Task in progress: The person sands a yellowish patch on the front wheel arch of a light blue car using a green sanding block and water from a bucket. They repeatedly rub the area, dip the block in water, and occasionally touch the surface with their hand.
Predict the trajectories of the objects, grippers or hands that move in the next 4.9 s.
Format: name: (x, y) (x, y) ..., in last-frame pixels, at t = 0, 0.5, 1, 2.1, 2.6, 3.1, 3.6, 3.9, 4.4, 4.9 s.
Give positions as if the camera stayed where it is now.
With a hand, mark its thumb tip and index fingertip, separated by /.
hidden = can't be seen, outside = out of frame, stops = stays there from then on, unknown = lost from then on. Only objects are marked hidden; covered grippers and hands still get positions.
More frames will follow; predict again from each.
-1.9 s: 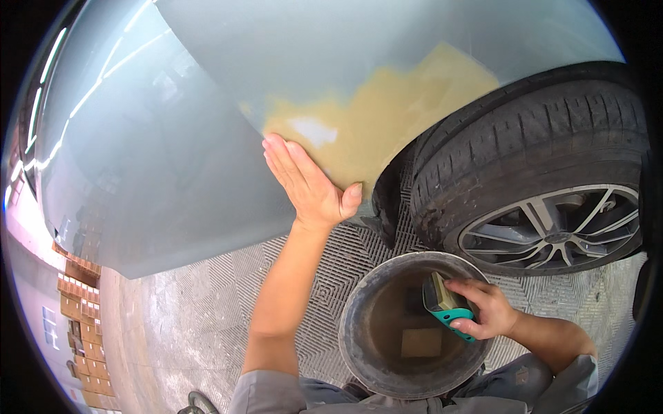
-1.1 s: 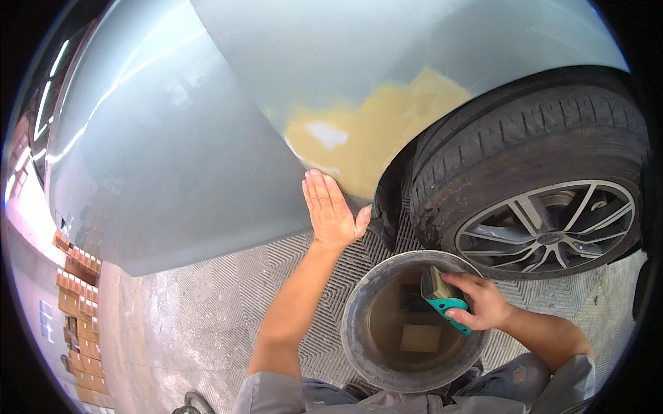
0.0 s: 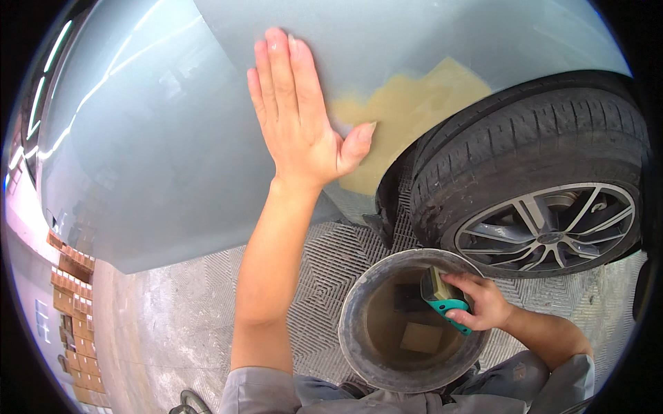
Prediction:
green sanding block with sandpaper: (445, 301) (445, 301) (444, 298) (447, 298) (450, 298) (458, 297) (461, 298) (461, 296) (457, 302) (455, 302)
left hand: (380, 125)/(296, 38) (373, 175)/(305, 121) (374, 192)/(320, 156) (378, 108)/(292, 39) (384, 165)/(331, 115) (396, 181)/(349, 141) (398, 194)/(359, 159) (391, 182)/(343, 139) (377, 125)/(302, 66) (382, 166)/(330, 116)
right hand: (447, 317)/(447, 278) (447, 319)/(447, 278) (447, 315)/(445, 275) (448, 311)/(448, 275) (453, 310)/(452, 273) (462, 309)/(458, 273) (463, 309)/(462, 273) (463, 308)/(461, 272) (458, 312)/(457, 275) (459, 316)/(456, 278)

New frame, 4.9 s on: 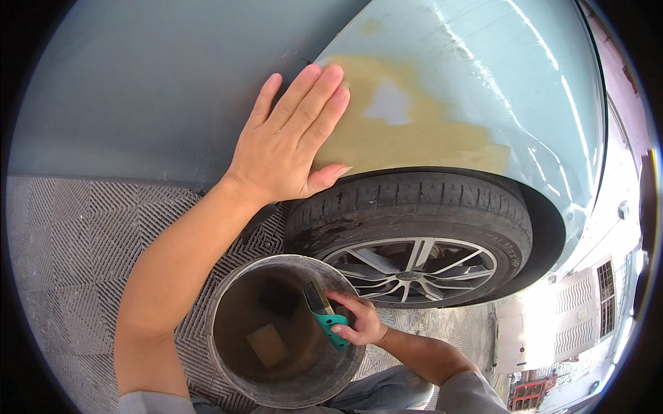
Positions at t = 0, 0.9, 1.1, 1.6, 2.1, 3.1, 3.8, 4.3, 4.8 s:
left hand: (347, 164)/(346, 87) (288, 202)/(284, 153) (294, 198)/(294, 145) (407, 131)/(415, 38) (331, 173)/(324, 96) (380, 143)/(385, 48) (297, 186)/(291, 114) (495, 136)/(536, 68) (393, 152)/(430, 76)

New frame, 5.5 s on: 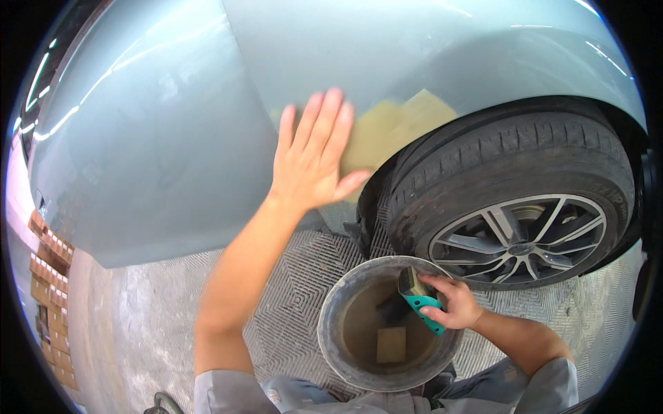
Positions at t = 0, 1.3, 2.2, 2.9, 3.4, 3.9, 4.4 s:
green sanding block with sandpaper: (421, 300) (422, 300) (424, 302) (429, 301) (426, 300) (422, 307) (590, 374)
left hand: (371, 170)/(344, 103) (348, 210)/(315, 169) (365, 176)/(311, 131) (372, 202)/(335, 169) (364, 225)/(334, 193) (292, 198)/(320, 211) (282, 195)/(313, 185)
right hand: (422, 313)/(422, 277) (423, 312)/(424, 276) (425, 315)/(425, 278) (430, 311)/(429, 277) (426, 311)/(425, 276) (418, 312)/(418, 281) (590, 369)/(593, 351)

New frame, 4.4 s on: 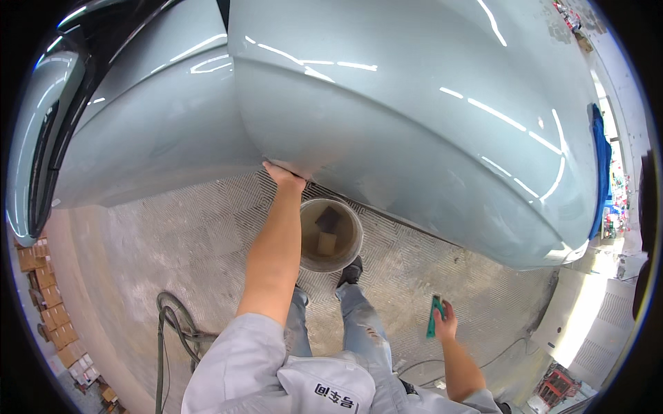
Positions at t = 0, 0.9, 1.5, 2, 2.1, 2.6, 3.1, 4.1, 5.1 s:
green sanding block with sandpaper: (435, 316) (477, 330) (478, 346) (480, 333) (479, 334) (475, 347) (472, 338) (341, 231) hidden
left hand: (265, 161)/(284, 147) (282, 170)/(301, 155) (263, 160)/(289, 148) (292, 160)/(306, 156) (279, 163)/(300, 156) (269, 163)/(297, 153) (270, 165)/(297, 151) (323, 241)/(318, 240) (312, 168)/(290, 144)
right hand: (434, 312)/(443, 302) (477, 324)/(483, 317) (478, 342)/(485, 335) (479, 331)/(487, 322) (479, 331)/(486, 323) (476, 342)/(482, 335) (473, 334)/(480, 326) (344, 238)/(342, 218) unknown

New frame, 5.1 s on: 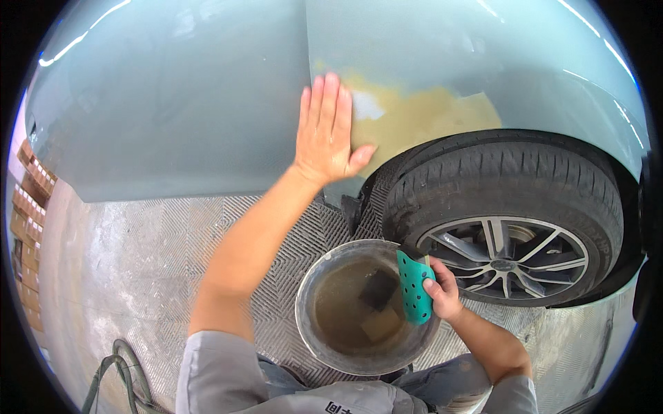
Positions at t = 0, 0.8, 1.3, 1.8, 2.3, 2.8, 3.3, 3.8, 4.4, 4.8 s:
green sanding block with sandpaper: hidden (413, 289) (407, 293) (378, 283) (422, 272) (414, 111) (480, 96) (490, 92) (463, 99) (464, 89)
left hand: (374, 149)/(344, 87) (396, 110)/(367, 26) (359, 195)/(339, 151) (350, 311)/(341, 307) (350, 306)/(344, 301) (344, 297)/(342, 297) (344, 304)/(339, 298) (339, 300)/(338, 297) (339, 300)/(339, 296) (346, 306)/(338, 296)

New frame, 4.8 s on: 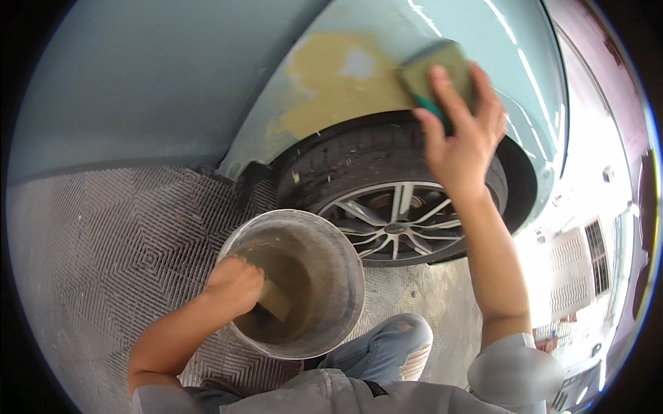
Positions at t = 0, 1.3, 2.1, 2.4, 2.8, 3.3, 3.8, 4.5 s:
green sanding block with sandpaper: (439, 82) (320, 109) (474, 103) (346, 118) (349, 120) (329, 125) (341, 114) (353, 108)
right hand: (409, 115)/(405, 76) (314, 133)/(288, 105) (435, 116)/(460, 85) (349, 143)/(328, 114) (341, 141)/(327, 113) (321, 146)/(295, 125) (328, 140)/(312, 116) (350, 145)/(330, 119)

